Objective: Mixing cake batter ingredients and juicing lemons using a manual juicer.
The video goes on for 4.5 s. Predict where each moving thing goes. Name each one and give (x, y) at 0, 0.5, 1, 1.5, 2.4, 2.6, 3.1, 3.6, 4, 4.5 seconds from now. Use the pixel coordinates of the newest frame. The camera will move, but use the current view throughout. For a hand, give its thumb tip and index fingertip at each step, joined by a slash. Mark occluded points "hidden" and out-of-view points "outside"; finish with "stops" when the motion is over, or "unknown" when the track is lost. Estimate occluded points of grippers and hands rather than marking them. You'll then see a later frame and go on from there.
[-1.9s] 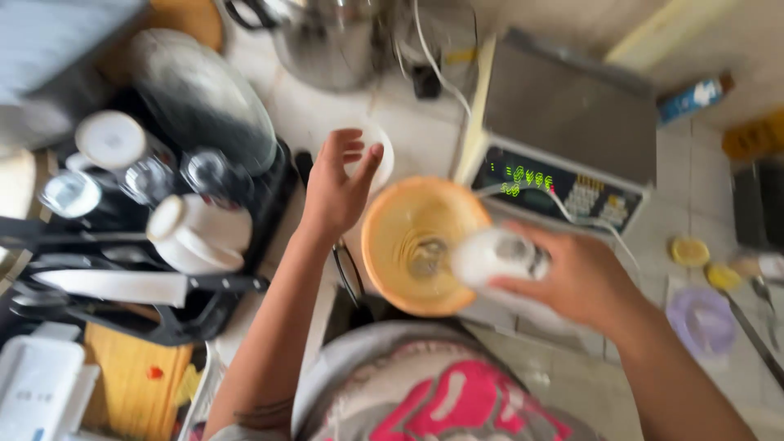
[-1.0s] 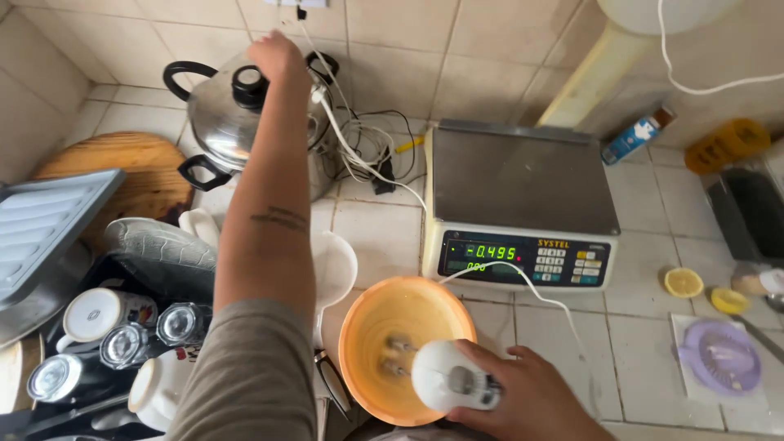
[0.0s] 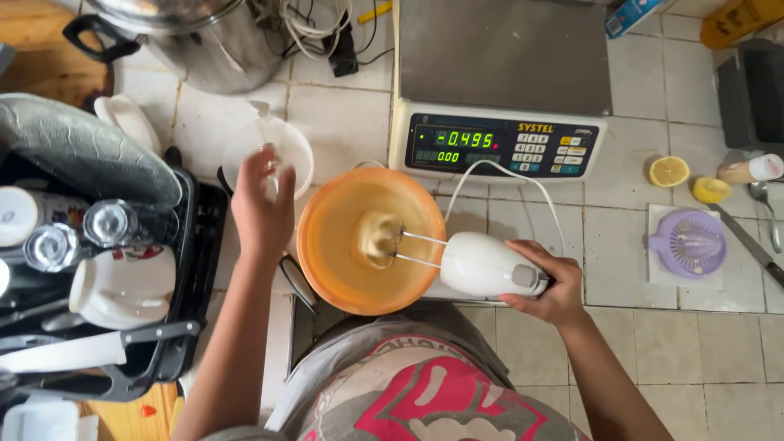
white electric hand mixer: (488, 266) (501, 258) (515, 241) (626, 251) stops
lemon half: (668, 172) (668, 172) (668, 172) (668, 172) (653, 173) (702, 194) (728, 261) (755, 272) (755, 275) (766, 268)
purple manual citrus juicer: (690, 243) (690, 243) (690, 243) (690, 243) (690, 243) (690, 243) (699, 259) (743, 251) stops
left hand: (290, 171)/(268, 152) (282, 316)/(273, 306) (339, 362)/(335, 348) (418, 395)/(408, 394) (636, 297)/(629, 282) (667, 293)/(662, 278) (705, 280)/(698, 245) (779, 281)/(773, 270) outside outside
right hand: (499, 301)/(511, 246) (525, 283)/(533, 242) (551, 266)/(546, 219) (755, 288)/(764, 282) (700, 188)/(687, 164) (746, 216)/(757, 173) (776, 274)/(782, 243) outside outside outside

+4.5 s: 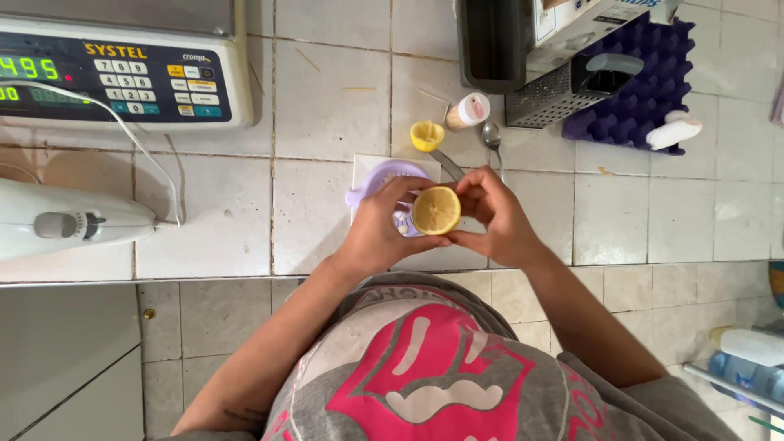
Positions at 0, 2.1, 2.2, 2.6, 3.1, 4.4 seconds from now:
lemon half: (436, 209) hidden hidden (438, 194) (397, 210) (426, 211)
purple manual citrus juicer: (392, 186) (392, 186) (392, 186) (392, 186) (371, 201) (381, 205)

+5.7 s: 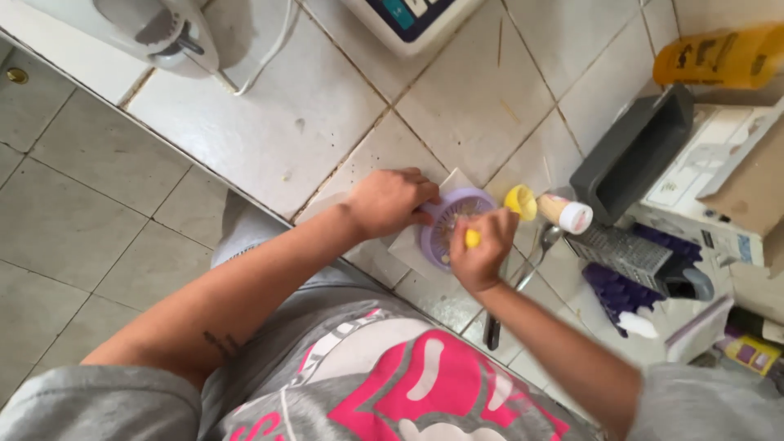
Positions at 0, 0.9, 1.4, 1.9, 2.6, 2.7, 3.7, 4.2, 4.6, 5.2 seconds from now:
lemon half: (473, 238) (466, 241) (458, 247) (455, 242) (458, 242) (458, 238) (451, 238) (456, 239) (455, 237) (442, 245)
purple manual citrus juicer: (457, 225) (450, 231) (449, 231) (450, 230) (453, 233) (453, 230) (450, 231) (447, 229) (453, 228) (432, 240)
right hand: (452, 227)/(458, 232) (452, 231)/(463, 238) (435, 242)/(443, 246) (436, 260)/(445, 260) (446, 255)/(453, 253) (447, 254)/(454, 254) (442, 254)/(440, 248) (466, 222)/(469, 228) (447, 261)/(446, 257) (426, 253)/(430, 252)

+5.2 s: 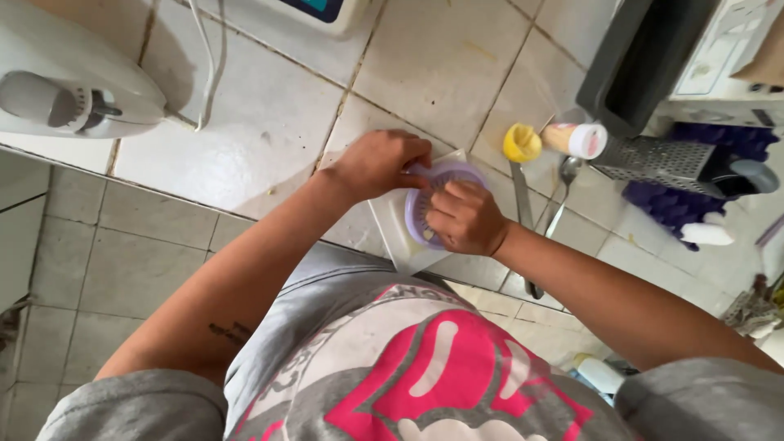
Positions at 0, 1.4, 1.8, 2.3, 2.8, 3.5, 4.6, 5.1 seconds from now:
lemon half: (450, 208) (444, 194) (445, 197) (465, 149) (472, 166) (464, 176) (536, 184) (530, 193)
purple manual citrus juicer: (443, 203) (436, 187) (442, 190) (451, 149) (453, 158) (455, 170) (455, 163) (462, 158)
left hand: (423, 189)/(419, 163) (399, 189)/(400, 167) (403, 189)/(405, 165) (410, 215)/(410, 200) (422, 217)/(410, 186) (413, 203)/(411, 184) (410, 185)/(403, 171) (418, 193)/(412, 183)
right hand: (434, 221)/(437, 219) (454, 181)/(456, 190) (435, 211)/(438, 207) (468, 146)/(477, 153) (460, 151)/(486, 152) (448, 198)/(450, 194) (572, 154)/(569, 170) (566, 167)/(561, 180)

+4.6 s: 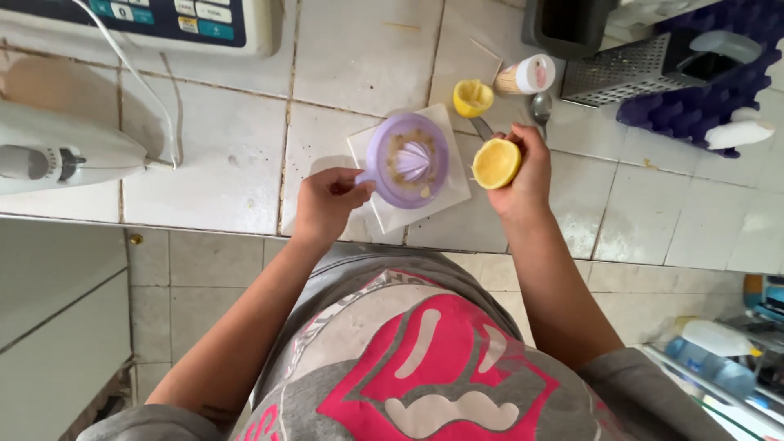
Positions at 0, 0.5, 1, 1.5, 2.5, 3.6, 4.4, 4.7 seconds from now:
lemon half: (496, 164) (495, 174) (490, 155) (454, 23) outside stops
purple manual citrus juicer: (409, 160) (403, 152) (402, 146) (394, 150) (433, 136) (415, 129) (363, 95) (191, 68)
white square dish: (407, 206) (407, 206) (407, 206) (407, 206) (407, 206) (447, 170) (445, 173) (335, 185)
left hand: (371, 188)/(364, 178) (367, 191)/(363, 184) (358, 191)/(352, 186) (353, 192)/(349, 186) (384, 185)/(378, 174) (365, 175)/(367, 166) (285, 175)/(290, 166) (82, 209)/(112, 190)
right hand: (518, 126)/(519, 142) (520, 141)/(520, 155) (522, 134)/(493, 136) (440, 50)/(464, 2) (483, 201)/(488, 194) (457, 176)/(454, 175) (470, 151)/(464, 151) (406, 123)/(398, 123)

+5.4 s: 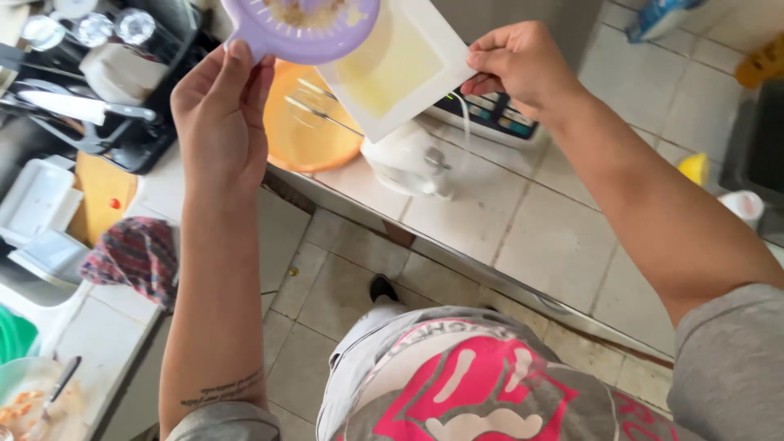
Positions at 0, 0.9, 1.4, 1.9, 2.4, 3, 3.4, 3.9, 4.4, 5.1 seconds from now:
purple manual citrus juicer: (304, 17) outside outside outside outside outside outside outside (513, 103) (596, 239)
white square dish: (390, 61) (324, 3) outside outside outside outside outside (353, 18) (559, 57) (597, 202)
left hand: (228, 43)/(250, 39) outside/(144, 0) (137, 16)/(155, 13) (149, 21)/(161, 15) (143, 16)/(151, 14) (141, 14)/(148, 11) (142, 13)/(148, 12) (174, 10)/(184, 7) (469, 98)/(459, 103) (541, 243)/(529, 232)
right hand: (470, 55)/(465, 60) outside/(381, 1) outside (355, 5)/(362, 4) (352, 1)/outside (351, 3)/(358, 2) (370, 5)/(375, 6) (405, 44)/(401, 50) (580, 158)/(576, 154) (641, 259)/(634, 256)

